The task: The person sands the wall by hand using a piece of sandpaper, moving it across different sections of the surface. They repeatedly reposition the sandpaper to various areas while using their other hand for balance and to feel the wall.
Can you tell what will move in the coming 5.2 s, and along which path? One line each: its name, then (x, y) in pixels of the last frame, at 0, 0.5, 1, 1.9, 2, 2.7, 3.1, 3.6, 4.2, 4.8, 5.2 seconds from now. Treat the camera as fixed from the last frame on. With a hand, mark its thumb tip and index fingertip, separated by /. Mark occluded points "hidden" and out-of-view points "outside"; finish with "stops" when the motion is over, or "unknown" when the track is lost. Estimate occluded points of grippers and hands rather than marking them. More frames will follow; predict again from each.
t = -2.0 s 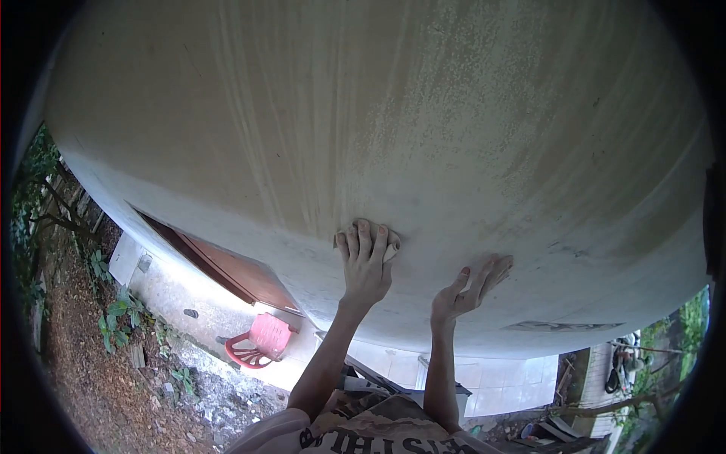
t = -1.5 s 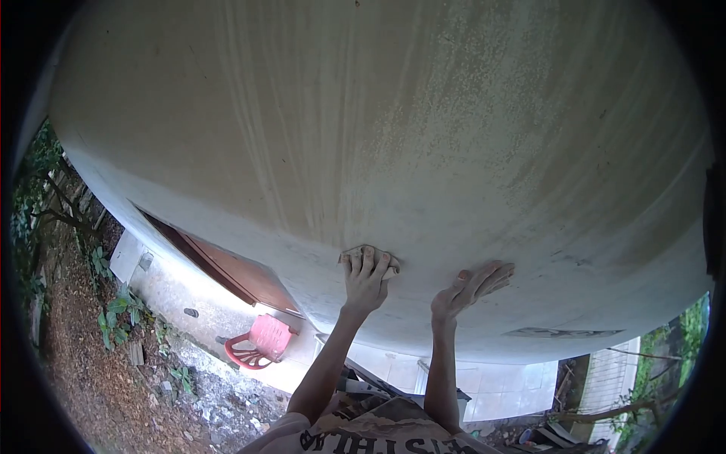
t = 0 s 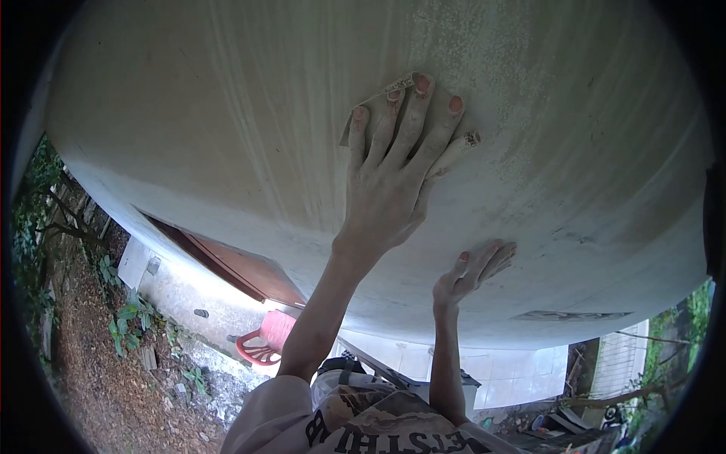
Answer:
folded piece of sandpaper: (408, 125) (375, 211) (378, 241) (388, 33) (382, 166) (371, 197) (368, 108) (367, 224) (372, 219) (386, 242) (380, 233)
left hand: (424, 172)/(452, 123) (401, 225)/(387, 191) (397, 258)/(392, 232) (421, 77)/outside (404, 191)/(402, 144) (400, 215)/(384, 176) (400, 141)/(392, 74) (390, 234)/(371, 205) (399, 229)/(371, 200) (407, 255)/(388, 227) (401, 246)/(386, 219)

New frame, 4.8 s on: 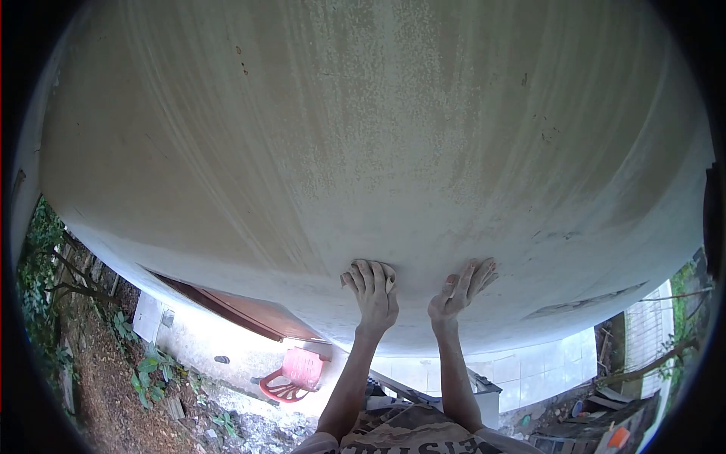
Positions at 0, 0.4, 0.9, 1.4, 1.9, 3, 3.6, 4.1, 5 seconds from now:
folded piece of sandpaper: (371, 276) (362, 269) (320, 189) (323, 221) (362, 279) (375, 283) (386, 252) (422, 200) (397, 282)
left hand: (394, 284)/(369, 262) (386, 277)/(364, 255) (359, 206)/(324, 159) (354, 231)/(323, 195) (378, 288)/(367, 268) (393, 288)/(380, 270) (413, 260)/(396, 231) (456, 218)/(442, 172) (415, 289)/(415, 270)

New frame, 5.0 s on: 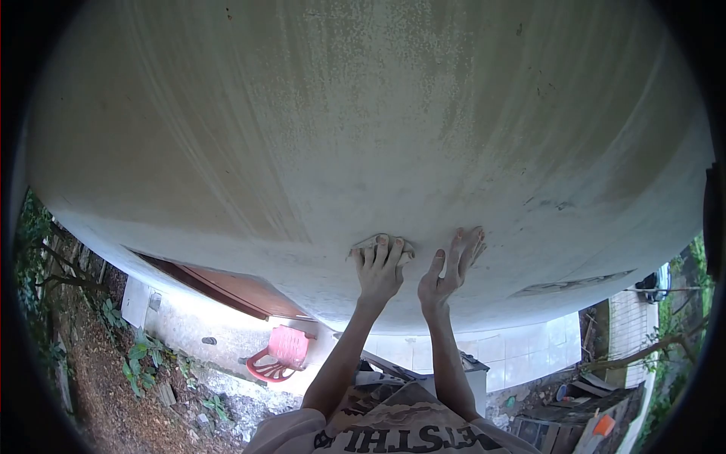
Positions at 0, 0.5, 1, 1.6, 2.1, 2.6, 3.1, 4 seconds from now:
folded piece of sandpaper: (380, 251) (337, 199) (315, 140) (305, 126) (332, 223) (352, 253) (342, 217) (330, 234)
left hand: (399, 260)/(399, 238) (366, 211)/(351, 176) (354, 171)/(336, 122) (346, 158)/(327, 107) (360, 229)/(336, 203) (371, 256)/(356, 237) (372, 223)/(348, 196) (355, 239)/(329, 216)

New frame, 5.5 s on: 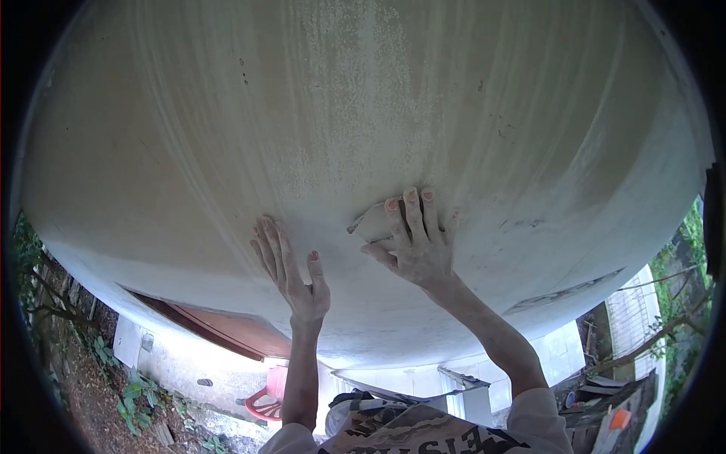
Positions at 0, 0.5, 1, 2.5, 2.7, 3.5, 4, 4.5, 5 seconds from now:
folded piece of sandpaper: (392, 219) (400, 245) (454, 192) (475, 230) (433, 281) (531, 209) (542, 196) (558, 198) (554, 197)
left hand: (321, 249)/(294, 219) (335, 256)/(307, 232) (346, 268)/(318, 245) (358, 270)/(320, 252) (361, 272)/(322, 252) unknown
right hand: (367, 248)/(383, 201) (359, 260)/(382, 231) (409, 204)/(441, 168) (443, 239)/(459, 215) (409, 286)/(419, 267) (503, 217)/(522, 199) (495, 211)/(512, 194) (533, 206)/(548, 187) (527, 206)/(542, 186)

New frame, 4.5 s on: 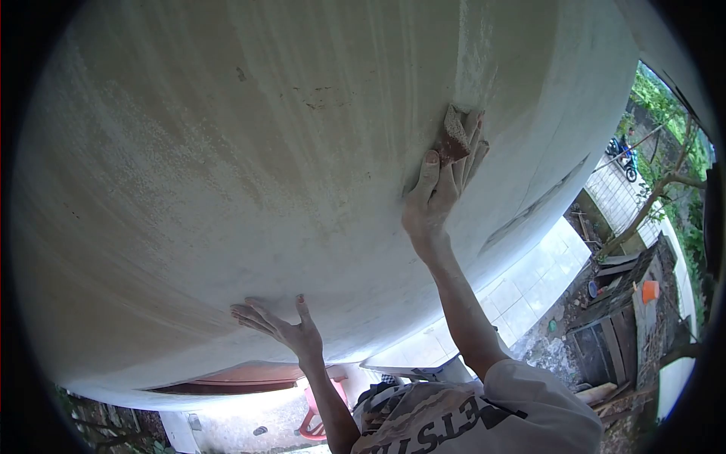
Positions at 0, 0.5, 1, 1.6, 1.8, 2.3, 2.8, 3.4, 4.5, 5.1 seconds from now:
folded piece of sandpaper: (458, 135) (453, 137) (417, 148) (432, 122) (335, 244) (340, 233) (355, 234) (342, 274) (308, 269) (283, 224)
right hand: (428, 161)/(441, 127) (419, 165)/(431, 130) (375, 183)/(383, 149) (404, 153)/(409, 115) (321, 265)/(310, 240) (320, 267)/(311, 239) (330, 261)/(327, 236) (323, 291)/(317, 269) (291, 291)/(280, 272) (257, 259)/(247, 229)

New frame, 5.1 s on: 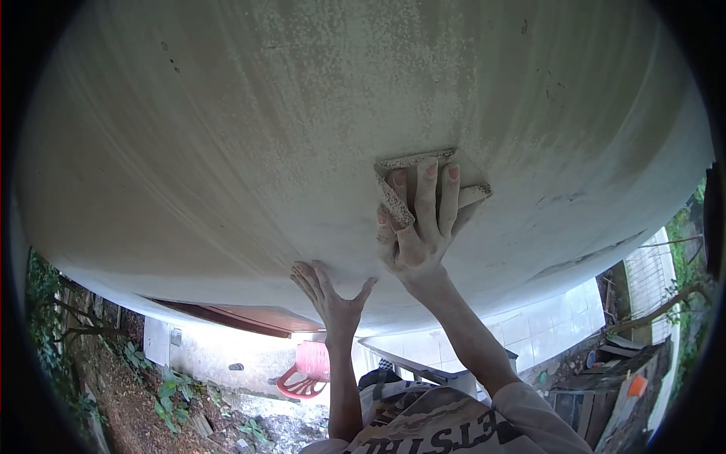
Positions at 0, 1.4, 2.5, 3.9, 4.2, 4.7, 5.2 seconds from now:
folded piece of sandpaper: (429, 191) (397, 240) (344, 199) (342, 272) (351, 162) (421, 148) (418, 186)
right hand: (379, 217)/(383, 180) (369, 257)/(365, 234) (323, 233)/(304, 199) (335, 281)/(313, 266) (315, 205)/(299, 159) (359, 195)/(351, 154) (374, 223)/(374, 186)

